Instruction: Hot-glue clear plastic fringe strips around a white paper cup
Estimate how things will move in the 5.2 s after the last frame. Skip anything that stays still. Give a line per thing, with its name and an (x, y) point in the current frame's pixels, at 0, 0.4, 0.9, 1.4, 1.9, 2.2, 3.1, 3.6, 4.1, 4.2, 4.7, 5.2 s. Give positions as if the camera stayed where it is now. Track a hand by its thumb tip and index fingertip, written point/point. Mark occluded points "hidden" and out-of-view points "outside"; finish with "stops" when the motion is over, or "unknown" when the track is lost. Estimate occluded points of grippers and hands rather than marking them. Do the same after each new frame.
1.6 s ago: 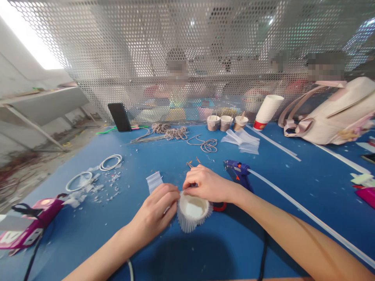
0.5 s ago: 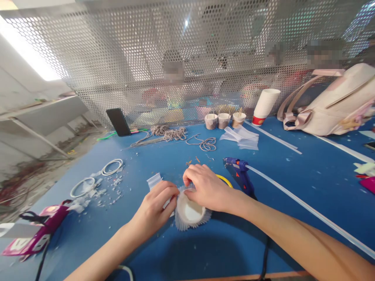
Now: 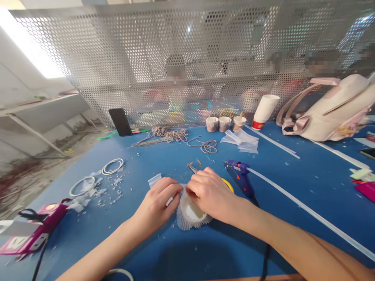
blue hot glue gun: (239, 170) (239, 170) (239, 170) (239, 170) (239, 170) (239, 170) (239, 169) (257, 189) (219, 222) (216, 222) (214, 217) (214, 220)
clear pleated plastic fringe strip: (156, 183) (166, 189) (152, 182) (153, 183) (168, 205) (168, 206) (169, 209) (168, 209) stops
left hand: (178, 191)/(185, 193) (179, 185)/(184, 187) (185, 185)/(193, 187) (186, 187)/(191, 191) (187, 182)/(192, 184) (187, 182)/(191, 185) (187, 182)/(190, 187) (186, 183)/(188, 187) (188, 184)/(190, 188) (189, 185)/(191, 188) stops
right hand: (190, 189)/(192, 196) (193, 196)/(190, 196) (204, 189)/(193, 194) (205, 187)/(196, 191) (212, 202)/(200, 210) (224, 198)/(212, 200) (236, 177)/(235, 173) (246, 195)/(240, 191) (226, 219)/(223, 226) (225, 218)/(222, 224) (225, 213)/(223, 222) (226, 214)/(223, 224)

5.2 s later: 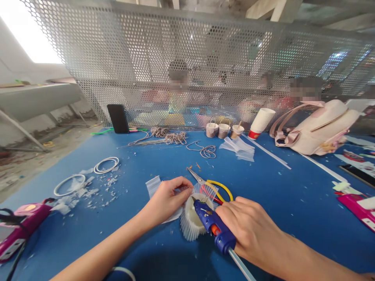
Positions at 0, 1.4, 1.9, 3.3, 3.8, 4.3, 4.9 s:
blue hot glue gun: (215, 226) (262, 208) (240, 209) (223, 206) (218, 208) (219, 205) (228, 208)
clear pleated plastic fringe strip: (169, 216) (169, 216) (169, 221) (162, 218) (162, 220) stops
left hand: (192, 189)/(193, 193) (184, 194)/(188, 195) (182, 201)/(186, 204) (188, 198)/(195, 205) (186, 205)/(192, 209) (183, 204)/(186, 207) (181, 203)/(183, 207)
right hand: (227, 220)/(224, 230) (246, 211)/(246, 217) (228, 215)/(233, 238) (230, 210)/(240, 241) (224, 213)/(236, 243) (217, 212)/(227, 240) (218, 214)/(228, 241)

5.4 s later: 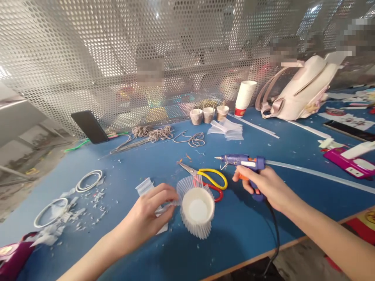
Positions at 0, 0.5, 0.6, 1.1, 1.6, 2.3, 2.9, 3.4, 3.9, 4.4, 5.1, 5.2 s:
blue hot glue gun: (246, 164) (233, 160) (233, 159) (237, 161) stops
scissors with red and yellow handles: (203, 176) (203, 176) (203, 176) (203, 176) (203, 176) (203, 176) (203, 176) (202, 174) (201, 172) (220, 174) (266, 235) (254, 237)
clear pleated plastic fringe strip: (158, 211) (151, 192) (150, 192) (150, 192) (150, 193) (149, 195) (149, 197) (150, 195) (160, 233) (164, 233) (169, 217) (168, 218)
left hand: (171, 203)/(180, 204) (170, 214)/(182, 209) (170, 214)/(182, 208) (172, 215)/(184, 208) (173, 217)/(183, 210) (169, 221)/(181, 210) (175, 219)/(186, 209) (173, 219)/(182, 203) (169, 208)/(170, 197) (184, 207)/(173, 214) (193, 193)/(184, 195) (194, 193)/(183, 194)
right hand: (235, 166)/(235, 179) (227, 163)/(227, 161) (228, 163)/(228, 160) (249, 181)/(254, 183) (182, 202)/(188, 202) (178, 193)/(186, 198) (185, 201)/(181, 193) (215, 181)/(210, 183) (215, 184)/(211, 180) (224, 184)/(223, 170) (266, 217)/(248, 254) (244, 213)/(242, 263)

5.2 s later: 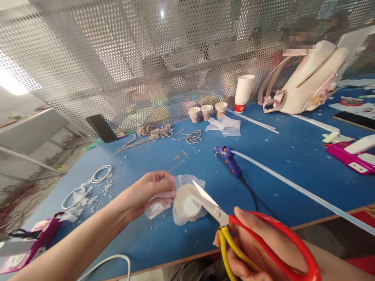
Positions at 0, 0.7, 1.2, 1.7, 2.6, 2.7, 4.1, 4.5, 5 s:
white paper cup with plastic fringe: (189, 202) (186, 200) (184, 198) (183, 198) (182, 197) (182, 197) (185, 193) stops
scissors with red and yellow handles: (233, 225) (211, 230) (204, 224) (202, 221) (202, 219) (202, 218) (202, 204) stops
clear pleated plastic fringe strip: (159, 205) (155, 210) (153, 216) (155, 218) (157, 215) stops
left hand: (182, 185)/(174, 186) (176, 190)/(170, 187) (180, 187)/(173, 199) (177, 193)/(171, 203) (170, 196)/(165, 200) (170, 197)/(166, 200) (168, 198)/(165, 200) (168, 199)/(168, 201) (168, 201)/(170, 204)
right hand: (226, 204)/(220, 245) (207, 211)/(198, 244) (201, 205)/(193, 236) (198, 203)/(196, 236) (198, 194)/(193, 233) (196, 196)/(193, 234) (187, 192)/(194, 216) (186, 194)/(192, 216) (184, 195)/(193, 218)

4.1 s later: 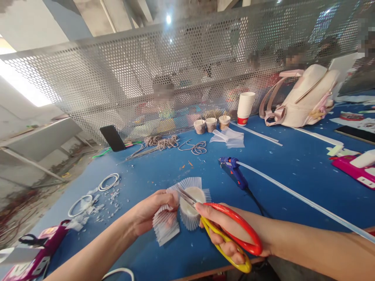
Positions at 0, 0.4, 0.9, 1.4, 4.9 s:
white paper cup with plastic fringe: (192, 203) (192, 202) (193, 202) (193, 201) (192, 191)
scissors with red and yellow handles: (209, 215) (208, 214) (207, 216) (205, 214) (264, 161)
clear pleated plastic fringe strip: (166, 225) (166, 226) (166, 227) (164, 230) (140, 187)
left hand: (175, 207)/(172, 209) (175, 208)/(175, 210) (175, 210)/(177, 214) (175, 214)/(182, 216) (186, 180)/(187, 185)

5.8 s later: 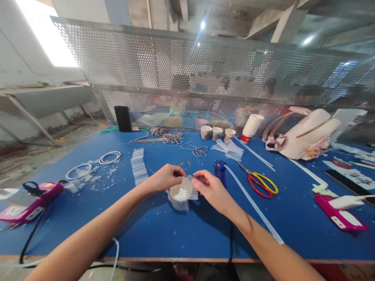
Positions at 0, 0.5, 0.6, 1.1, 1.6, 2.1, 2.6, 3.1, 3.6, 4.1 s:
white paper cup with plastic fringe: (181, 191) (182, 192) (182, 195) (181, 194) (181, 195) (174, 195) (174, 187) (177, 189) stops
blue hot glue gun: (220, 170) (220, 170) (220, 170) (220, 170) (220, 170) (218, 170) (226, 165) (220, 181) (193, 205) (185, 205)
left hand: (180, 180)/(185, 181) (182, 181)/(184, 183) (181, 184)/(184, 185) (177, 190)/(182, 184) (176, 189)/(181, 184) (173, 182)/(178, 183) (172, 174)/(178, 178) (174, 176)/(179, 176) (175, 177)/(177, 179) (178, 179)/(177, 183)
right hand: (192, 180)/(193, 179) (192, 180)/(192, 184) (193, 179)/(193, 184) (196, 178)/(195, 183) (229, 189)/(231, 189) (219, 176)/(223, 181) (222, 175)/(221, 174) (218, 198)/(216, 190) (205, 220)/(197, 215) (198, 223)/(193, 218)

